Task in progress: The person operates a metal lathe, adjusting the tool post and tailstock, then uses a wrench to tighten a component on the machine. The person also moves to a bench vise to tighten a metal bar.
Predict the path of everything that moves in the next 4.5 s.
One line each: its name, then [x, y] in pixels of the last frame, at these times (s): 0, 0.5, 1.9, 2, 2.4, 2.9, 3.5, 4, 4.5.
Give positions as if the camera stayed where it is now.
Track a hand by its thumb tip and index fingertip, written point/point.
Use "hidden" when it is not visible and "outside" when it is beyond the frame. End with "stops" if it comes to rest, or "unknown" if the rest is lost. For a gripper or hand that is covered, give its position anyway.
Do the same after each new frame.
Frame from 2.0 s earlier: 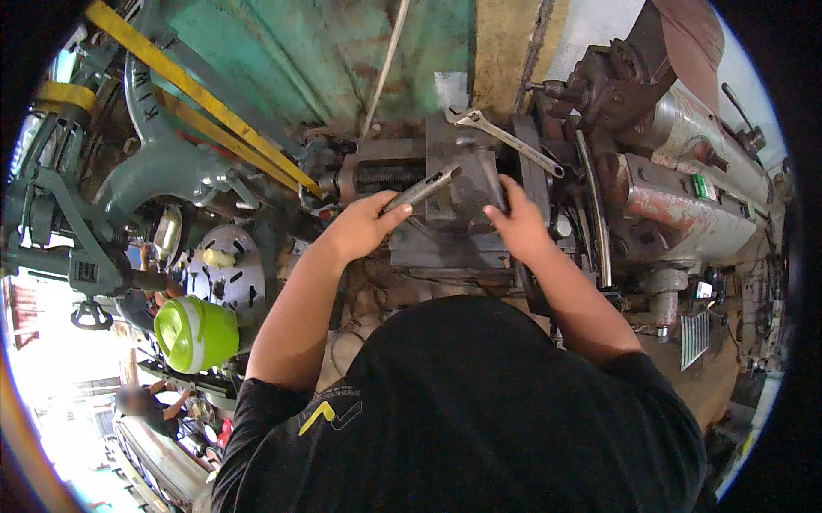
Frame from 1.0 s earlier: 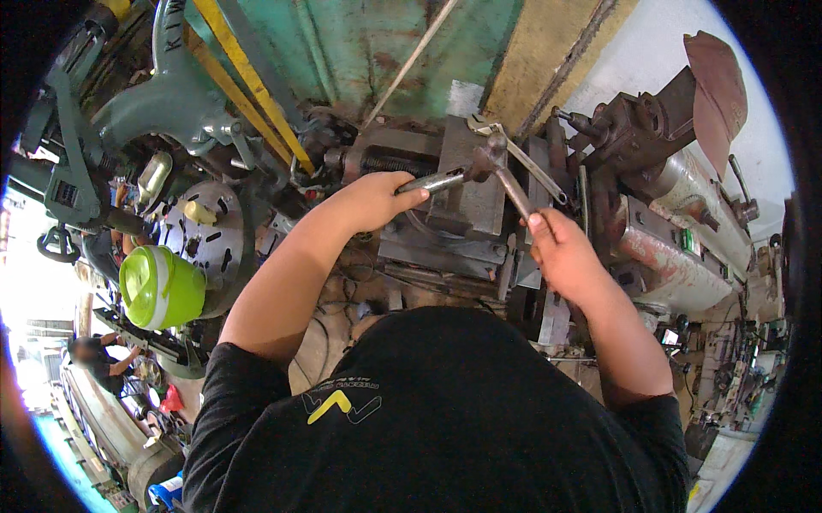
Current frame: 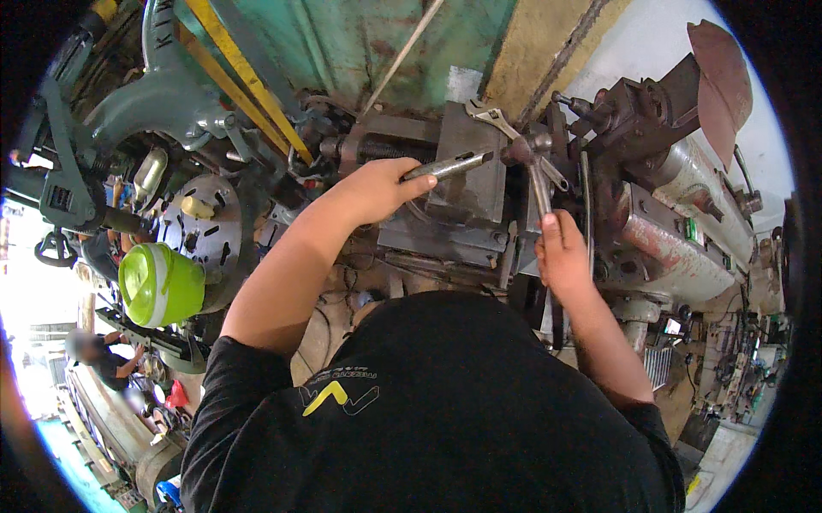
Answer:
slotted steel taper sleeve: [446, 167] [448, 182] [460, 161] [464, 165] [462, 165] [466, 182] [458, 145] [458, 154] [461, 156]
ball-peen hammer: [541, 190] [470, 159] [462, 144] [466, 144] [466, 142] [478, 151] stops
left hand: [434, 183]/[419, 179] [433, 195]/[426, 190] [446, 177]/[436, 186] [448, 180]/[438, 188] [445, 181]/[432, 184] [455, 199]/[442, 196] [428, 176]/[426, 143] [428, 184]/[428, 150] [435, 189]/[433, 152]
right hand: [544, 213]/[543, 221] [455, 197]/[461, 188] [453, 187]/[468, 176] [451, 182]/[465, 173] [450, 179]/[463, 173] [457, 168]/[460, 167] [444, 172]/[469, 163] stops

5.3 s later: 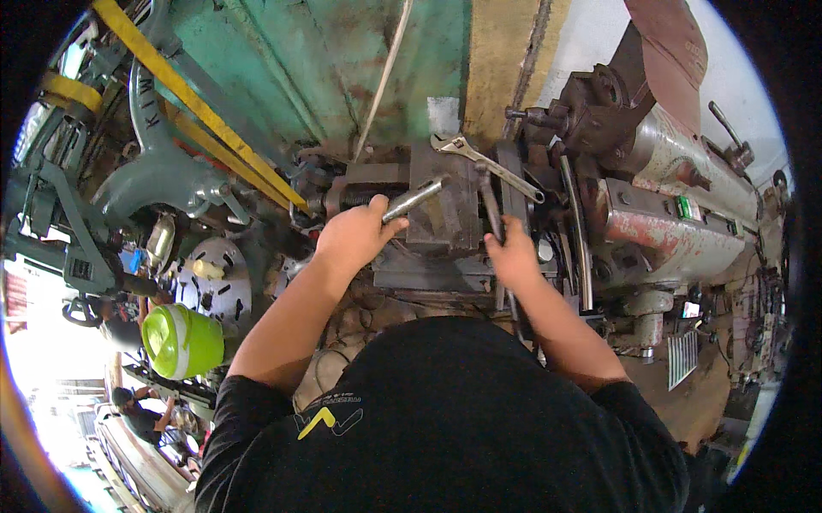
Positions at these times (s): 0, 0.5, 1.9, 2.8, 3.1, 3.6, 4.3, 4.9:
slotted steel taper sleeve: [411, 200] [414, 204] [335, 371] [347, 439] [360, 475] [365, 442] [314, 392] [310, 313]
ball-peen hammer: [493, 215] [454, 191] [388, 346] [339, 433] [356, 467] [360, 432] [319, 384] [318, 318]
flat steel drift wedge: hidden hidden hidden hidden [429, 321] [429, 327] [382, 320] [387, 272]
left hand: [405, 224]/[378, 214] [412, 225]/[389, 225] [331, 388]/[335, 377] [343, 449]/[339, 448] [354, 484]/[351, 482] [358, 454]/[356, 450] [316, 406]/[311, 396] [309, 333]/[307, 320]
right hand: [487, 236]/[504, 215] [439, 223]/[463, 208] [389, 362]/[403, 355] [446, 363]/[448, 363] [433, 326]/[437, 324] [435, 337]/[442, 331] [388, 326]/[390, 322] [399, 273]/[409, 259]

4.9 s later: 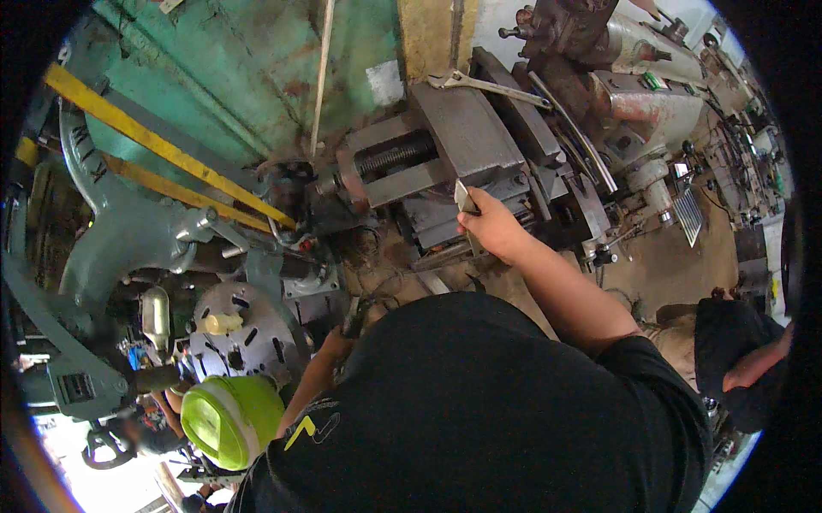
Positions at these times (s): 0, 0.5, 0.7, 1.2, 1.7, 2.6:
slotted steel taper sleeve: [349, 319] [328, 302] [321, 311] [393, 306] [446, 218] [441, 138]
ball-peen hammer: [360, 321] [340, 290] [336, 300] [396, 229] [477, 128] [509, 143]
flat steel drift wedge: [466, 209] [463, 135] [465, 134] [490, 129] stops
left hand: [360, 341]/[348, 330] [345, 329]/[340, 316] [343, 336]/[334, 324] [425, 311]/[400, 299] [461, 247]/[432, 246] [429, 173]/[414, 139]
right hand: [462, 215]/[461, 198] [473, 139]/[458, 123] [477, 132]/[467, 118] [454, 201]/[439, 216] [479, 140]/[485, 130] [493, 154]/[497, 151]

